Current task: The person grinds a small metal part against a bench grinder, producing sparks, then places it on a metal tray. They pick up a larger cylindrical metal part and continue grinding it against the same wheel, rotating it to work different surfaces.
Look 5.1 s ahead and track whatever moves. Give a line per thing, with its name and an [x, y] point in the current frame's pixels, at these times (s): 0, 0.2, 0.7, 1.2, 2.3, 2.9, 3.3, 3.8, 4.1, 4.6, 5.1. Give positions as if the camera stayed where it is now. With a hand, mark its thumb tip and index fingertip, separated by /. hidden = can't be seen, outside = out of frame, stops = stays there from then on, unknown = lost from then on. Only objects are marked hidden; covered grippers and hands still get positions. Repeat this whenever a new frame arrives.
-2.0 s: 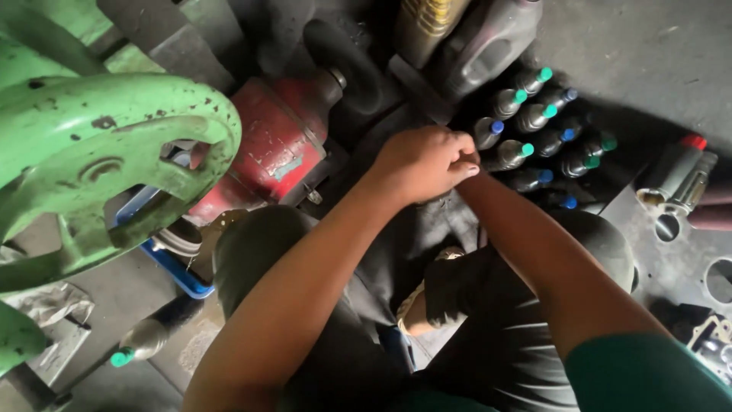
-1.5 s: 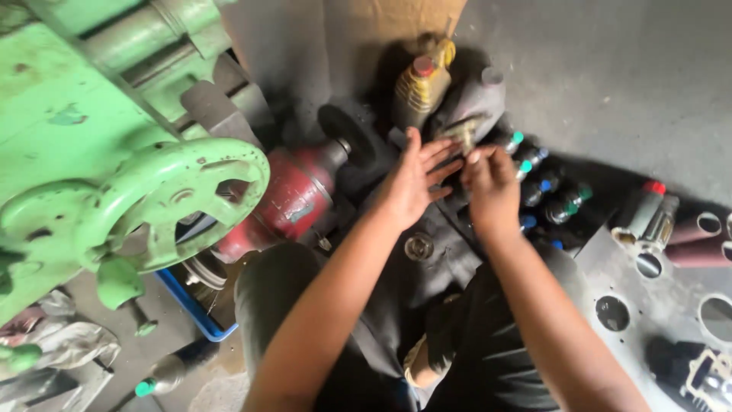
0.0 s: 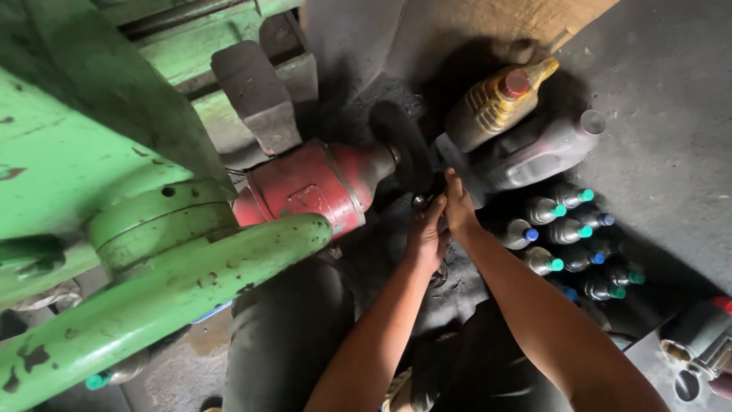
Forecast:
steel crank disc with shaft: [429, 198] [427, 199] [449, 191] [456, 190] [437, 195] [431, 191] [446, 187] [442, 185] [445, 172] [432, 182] [433, 181]
left hand: [443, 201]/[447, 193] [443, 200]/[443, 189] [455, 198]/[451, 192] [447, 207]/[450, 192] [439, 210]/[437, 196] [424, 207]/[436, 203] [437, 202]/[441, 190] [436, 205]/[438, 191] [447, 192]/[444, 184] [436, 196]/[433, 191] [429, 192]/[434, 185]
right hand: [455, 169]/[434, 180] [453, 171]/[438, 190] [484, 159]/[466, 170] [489, 162]/[477, 166] [458, 159]/[436, 183] [446, 157]/[437, 189] [469, 155]/[446, 173] [463, 156]/[443, 179] [471, 146]/[451, 159] [452, 152]/[431, 170] [445, 150]/[432, 175]

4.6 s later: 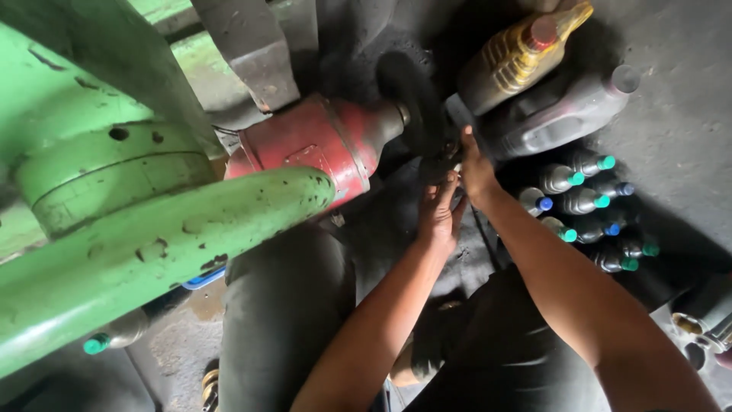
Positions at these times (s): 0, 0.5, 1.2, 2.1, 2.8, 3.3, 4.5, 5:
steel crank disc with shaft: [447, 158] [449, 158] [464, 148] [467, 144] [453, 152] [445, 156] [444, 150] [446, 146]
left hand: [453, 174]/[449, 168] [445, 170]/[450, 162] [461, 166]/[460, 164] [462, 169]/[465, 153] [448, 166]/[448, 153] [444, 166]/[447, 168] [454, 168]/[451, 163] [455, 166]/[454, 160]
right hand: [472, 126]/[446, 145] [465, 124]/[447, 151] [496, 117]/[462, 130] [498, 112]/[474, 129] [479, 113]/[455, 135] [472, 118]/[451, 148] stops

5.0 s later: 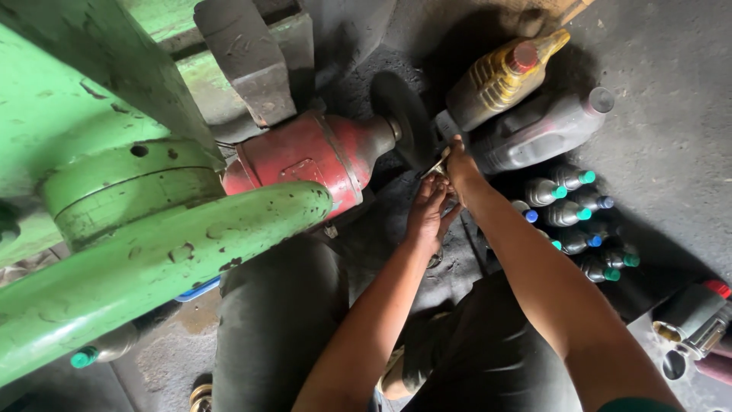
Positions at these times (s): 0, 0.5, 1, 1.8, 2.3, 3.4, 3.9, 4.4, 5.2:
steel crank disc with shaft: [437, 164] [445, 160] [454, 153] [461, 159] [466, 160] [445, 177] [457, 162] [511, 133] [536, 212]
left hand: [445, 183]/[444, 177] [447, 178]/[453, 176] [462, 183]/[457, 173] [455, 187]/[454, 174] [445, 185]/[450, 168] [444, 190]/[443, 185] [458, 181]/[459, 173] [499, 169]/[484, 133] [539, 284]/[550, 209]
right hand: [457, 135]/[440, 165] [470, 130]/[453, 159] [494, 125]/[465, 140] [495, 124]/[460, 139] [490, 137]/[484, 142] [465, 147]/[444, 174] [481, 135]/[459, 157] [568, 103]/[516, 101] [576, 221]/[579, 183]

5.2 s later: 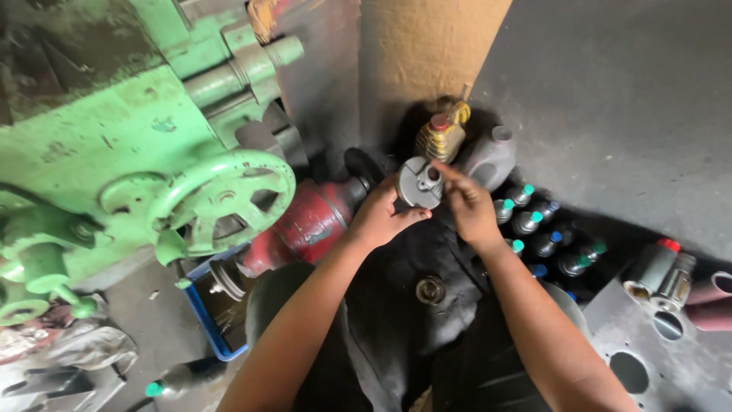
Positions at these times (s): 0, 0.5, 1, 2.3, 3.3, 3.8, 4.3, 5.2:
steel crank disc with shaft: [421, 183] [402, 201] [403, 202] [418, 209] [417, 203] [417, 199] [417, 198] [420, 204]
left hand: [431, 216]/[423, 178] [394, 217]/[391, 200] [385, 212]/[385, 215] [411, 216]/[403, 212] [411, 217]/[404, 214] [407, 209]/[401, 209] stops
right hand: [449, 186]/[439, 166] [399, 214]/[410, 212] [401, 206]/[412, 208] [420, 218]/[432, 214] [420, 213]/[430, 203] [417, 202]/[426, 197] [420, 209]/[428, 208] [415, 195]/[430, 204]

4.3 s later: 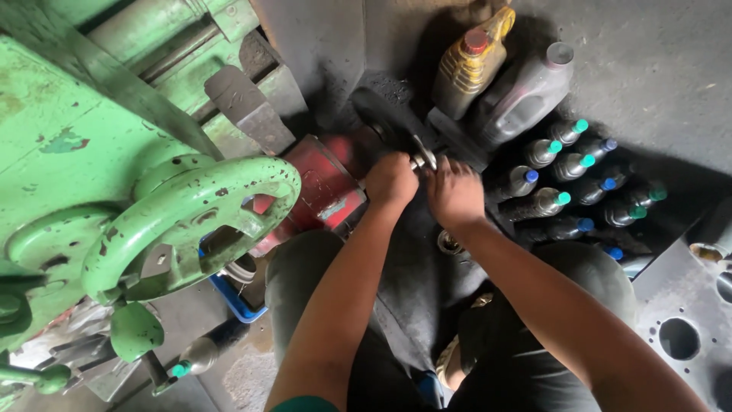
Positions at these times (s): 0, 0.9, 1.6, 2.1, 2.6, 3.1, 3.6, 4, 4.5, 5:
right hand: [428, 171]/[438, 168] [421, 156]/[440, 163] [433, 179]/[447, 163] [432, 178]/[445, 164] [433, 177]/[444, 166] [433, 177]/[442, 171] [432, 176]/[442, 175] [432, 174]/[440, 170] [433, 173]/[443, 168] [428, 170]/[442, 168]

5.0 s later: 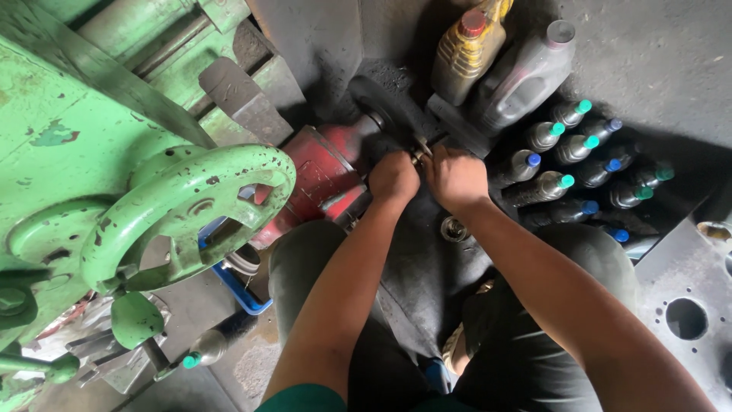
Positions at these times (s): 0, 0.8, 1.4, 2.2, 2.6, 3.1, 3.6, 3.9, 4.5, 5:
left hand: [407, 167]/[407, 166] [425, 160]/[414, 161] [413, 147]/[405, 147] [408, 158]/[404, 158] [420, 159]/[407, 159] [419, 159]/[406, 161] stops
right hand: [423, 159]/[438, 156] [437, 169]/[447, 152] [428, 153]/[442, 147] [415, 139]/[434, 133] [430, 157]/[440, 145] [429, 158]/[435, 151] [428, 158]/[434, 150] [428, 157]/[436, 149] stops

